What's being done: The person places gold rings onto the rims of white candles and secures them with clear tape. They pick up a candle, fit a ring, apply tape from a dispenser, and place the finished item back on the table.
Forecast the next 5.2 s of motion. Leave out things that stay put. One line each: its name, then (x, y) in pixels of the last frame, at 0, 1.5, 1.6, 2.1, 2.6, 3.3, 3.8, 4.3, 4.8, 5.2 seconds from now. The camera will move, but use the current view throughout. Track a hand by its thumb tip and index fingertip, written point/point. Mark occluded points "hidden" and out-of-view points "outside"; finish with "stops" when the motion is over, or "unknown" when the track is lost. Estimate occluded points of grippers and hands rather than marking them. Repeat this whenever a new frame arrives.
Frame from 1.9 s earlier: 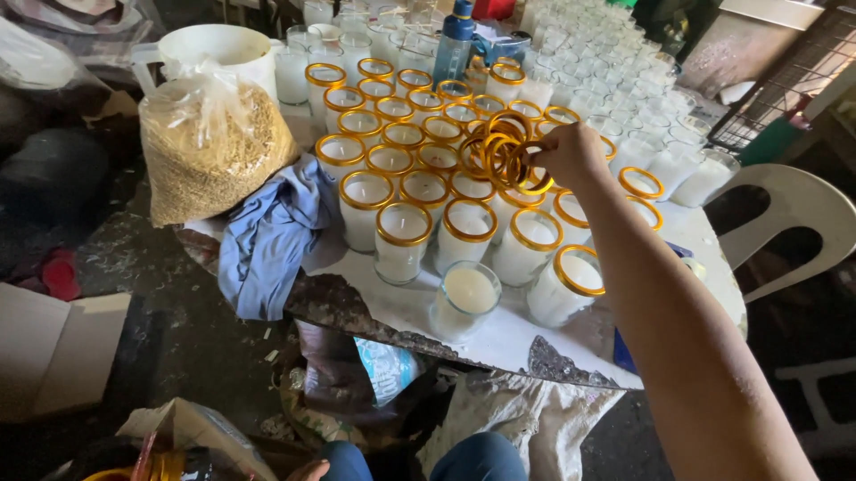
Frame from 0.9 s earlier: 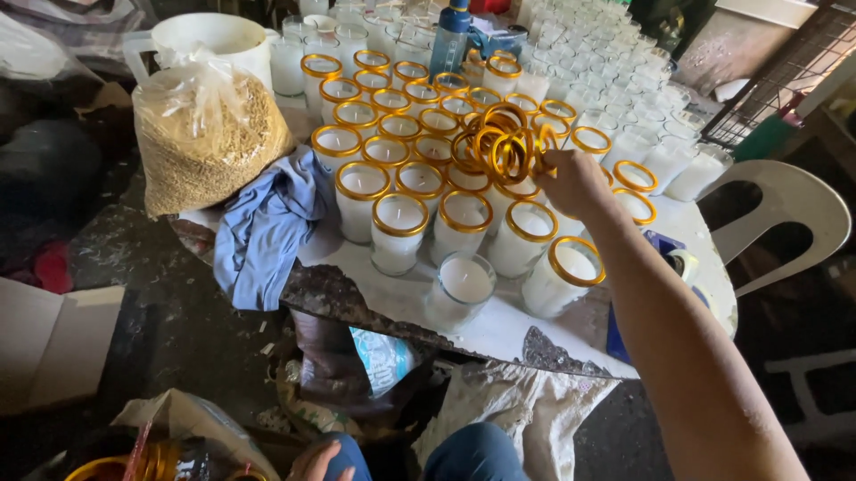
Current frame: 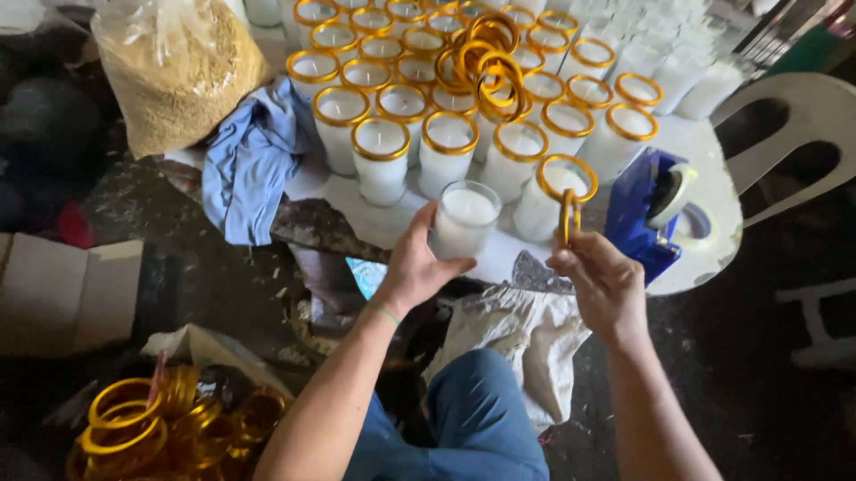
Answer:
white candle in clear glass: (464, 223) (443, 266) (445, 267) (441, 271) (441, 268) (433, 265) (420, 265) (425, 267) stops
gold ring: (568, 220) (468, 231) (477, 227) (437, 254) (468, 222) (492, 203) (473, 217) (467, 195) (464, 229) (443, 244)
left hand: (475, 261)/(438, 199) (406, 243)/(412, 259) (408, 243)/(411, 260) (404, 245)/(411, 262) (401, 248)/(408, 264) (400, 239)/(417, 254) (390, 244)/(425, 254) (395, 253)/(423, 260) (392, 247)/(424, 259) (385, 243)/(428, 259)
right hand: (550, 253)/(553, 244) (483, 270)/(478, 270) (502, 256)/(493, 260) (434, 286)/(435, 283) (483, 256)/(473, 255) (497, 230)/(485, 233) (464, 248)/(455, 245) (493, 229)/(483, 218) (473, 255)/(473, 243) (453, 271)/(446, 273)

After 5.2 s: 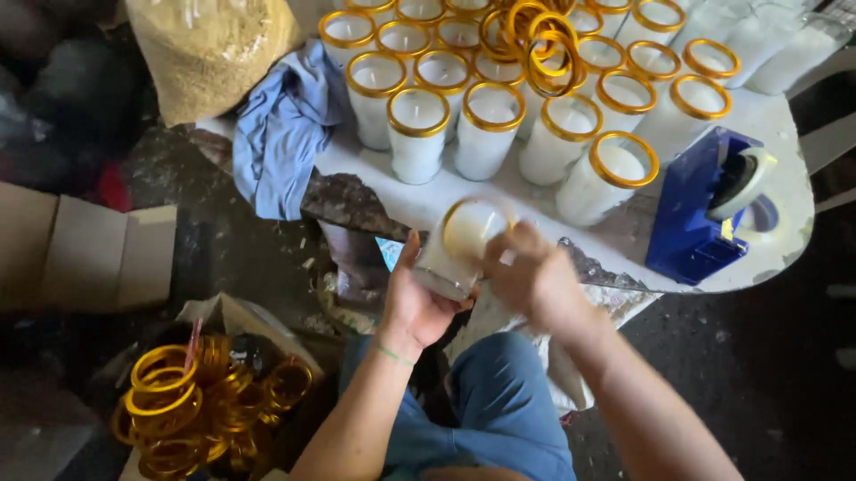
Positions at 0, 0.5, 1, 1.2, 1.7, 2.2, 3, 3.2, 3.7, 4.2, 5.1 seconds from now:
white candle in clear glass: (456, 254) (463, 237) (462, 230) (462, 236) (458, 258) (458, 225) (515, 219) (532, 224) (534, 220) (541, 220) (549, 223)
gold ring: (477, 230) (493, 226) (557, 189) (538, 198) (511, 219) (571, 190) (616, 191) (581, 190) (545, 208) (546, 206) (553, 211)
left hand: (417, 226)/(460, 245) (434, 201)/(456, 203) (436, 214)/(463, 213) (434, 225)/(472, 221) (420, 233)/(482, 235) (430, 211)/(468, 210) (537, 263)/(497, 185) (550, 269)/(523, 191) (552, 253)/(535, 180) (558, 250)/(530, 179) (565, 253)/(528, 184)
right hand: (487, 259)/(479, 260) (490, 265)/(469, 257) (538, 215)/(533, 207) (528, 227)/(509, 222) (515, 255)/(493, 255) (553, 221)/(541, 208) (600, 226)/(599, 215) (575, 218)/(571, 216) (545, 233)/(539, 228) (541, 243)/(570, 183) (566, 235)/(582, 189)

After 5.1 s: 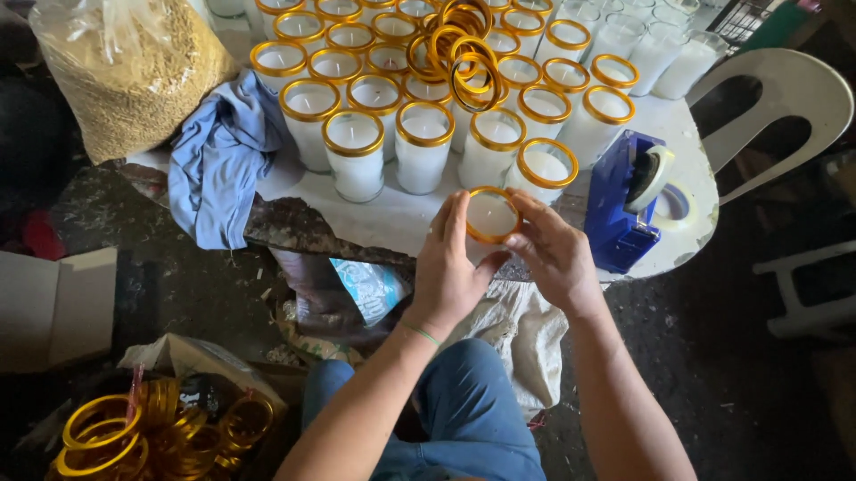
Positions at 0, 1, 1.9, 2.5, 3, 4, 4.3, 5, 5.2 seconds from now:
strip of clear tape: hidden hidden (651, 293) (614, 280) (567, 273) (558, 271) (558, 273) (535, 251) (528, 262)
left hand: (507, 254)/(465, 192) (515, 257)/(472, 188) (627, 274)/(631, 285) (591, 278)/(594, 262) (567, 272)/(568, 273) (530, 248)/(495, 179) (530, 248)/(497, 175) (521, 291)/(503, 186) (519, 272)/(496, 187)
right hand: (502, 237)/(514, 193) (542, 242)/(576, 188) (656, 335)/(660, 328) (640, 269)/(651, 227) (580, 301)/(587, 254) (590, 283)/(592, 257) (583, 290)/(594, 258) (544, 240)/(533, 214) (532, 277)/(534, 242)

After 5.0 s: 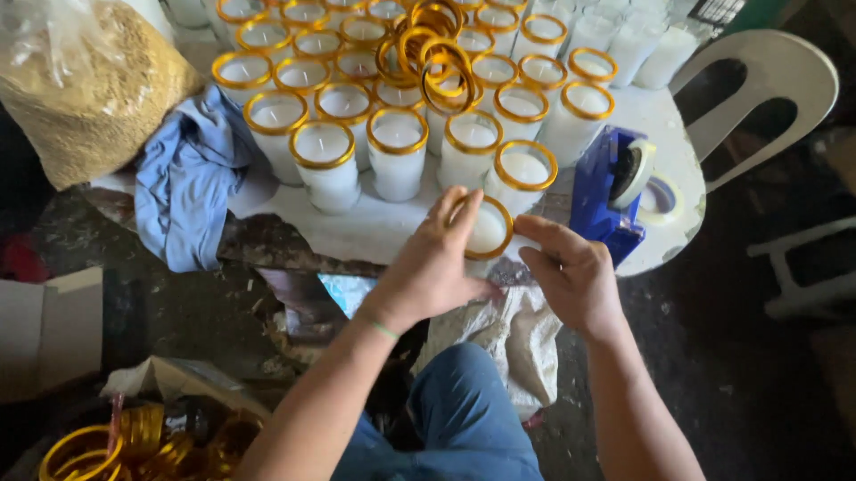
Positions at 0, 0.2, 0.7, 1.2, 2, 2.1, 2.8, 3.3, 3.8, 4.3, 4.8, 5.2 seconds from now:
white candle in clear glass: (477, 238) (475, 247) (474, 250) (475, 252) (467, 251) (467, 245) (471, 240) (475, 242) (494, 264) (516, 277) (524, 285) (523, 283)
gold ring: (480, 227) (477, 236) (477, 241) (476, 242) (471, 238) (471, 233) (475, 227) (479, 233) (503, 260) (528, 277) (538, 285) (537, 283)
left hand: (505, 299)/(480, 192) (502, 279)/(475, 193) (484, 289)/(490, 206) (487, 288)/(501, 210) (458, 293)/(455, 188) (486, 302)/(455, 201) (490, 277)/(464, 193) (508, 272)/(471, 194) (510, 299)/(494, 226) (510, 307)/(522, 252) (511, 301)/(531, 255) (505, 303)/(532, 250)
right hand: (525, 246)/(512, 221) (515, 285)/(515, 249) (518, 259)/(513, 243) (510, 270)/(518, 260) (501, 242)/(512, 204) (514, 228)/(510, 208) (516, 231)/(508, 205) (494, 218)/(485, 199) (507, 247)/(515, 232) (513, 261)/(539, 249) (532, 271)/(537, 249) (524, 269)/(532, 247)

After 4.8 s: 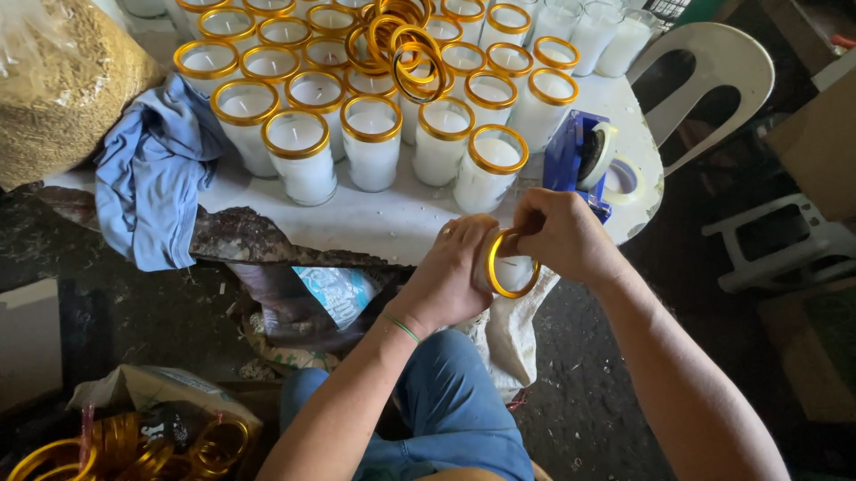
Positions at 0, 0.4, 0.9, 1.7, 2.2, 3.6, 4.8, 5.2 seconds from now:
white candle in clear glass: (500, 265) (499, 263) (501, 263) (501, 270) (499, 271) (447, 217) (446, 224) (446, 224)
gold ring: (514, 263) (512, 261) (514, 262) (513, 269) (512, 270) (451, 205) stops
left hand: (488, 281)/(505, 235) (483, 283)/(506, 230) (486, 286)/(508, 229) (483, 287)/(509, 233) (481, 289)/(505, 235) (483, 245)/(426, 186) (566, 227)/(585, 252) (581, 227)/(585, 239)
right hand: (507, 251)/(511, 229) (500, 249)/(506, 228) (494, 252)/(506, 228) (506, 253)/(506, 236) (495, 255)/(514, 238) (464, 241)/(484, 181) (592, 373)/(623, 401) (552, 392)/(570, 398)

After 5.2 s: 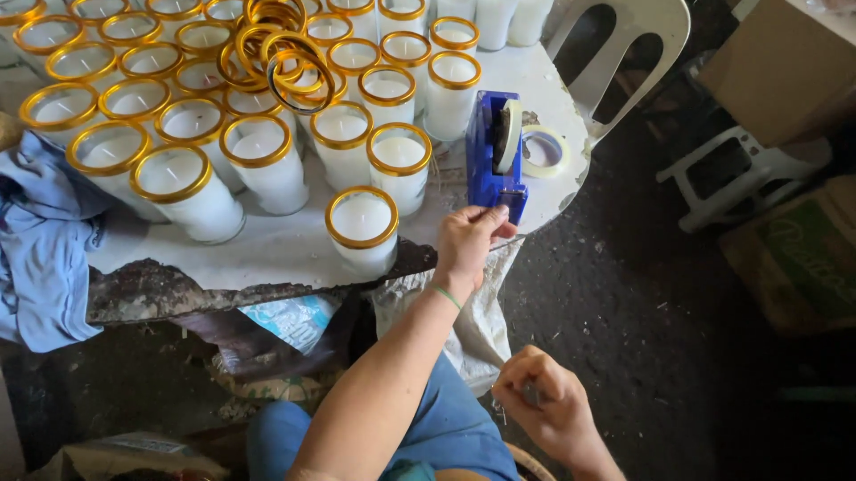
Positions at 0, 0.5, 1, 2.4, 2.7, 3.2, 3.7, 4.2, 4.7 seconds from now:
white candle in clear glass: (364, 232) (364, 232) (364, 232) (361, 230) (362, 228) (360, 234) (338, 241) (323, 242) (323, 247)
gold ring: (361, 216) (361, 216) (361, 216) (365, 212) (364, 212) (360, 222) (337, 230) (323, 230) (320, 236)
strip of clear tape: (503, 301) (528, 260) (503, 248) (425, 265) (427, 263) (425, 240) (374, 267) hidden hidden
left hand: (506, 208)/(512, 219) (508, 214)/(506, 227) (490, 253)/(488, 251) (323, 212)/(328, 208) (308, 213)/(295, 183) (398, 258)/(339, 197) (367, 267)/(301, 197) (339, 279)/(284, 187) (357, 274)/(288, 202)
right hand: (495, 384)/(512, 388) (543, 294)/(545, 284) (512, 208)/(505, 189) (480, 283)/(478, 256) (463, 296)/(462, 277) (451, 222)/(455, 185) (387, 289)/(379, 243) (353, 239)/(347, 223) (364, 240)/(360, 211)

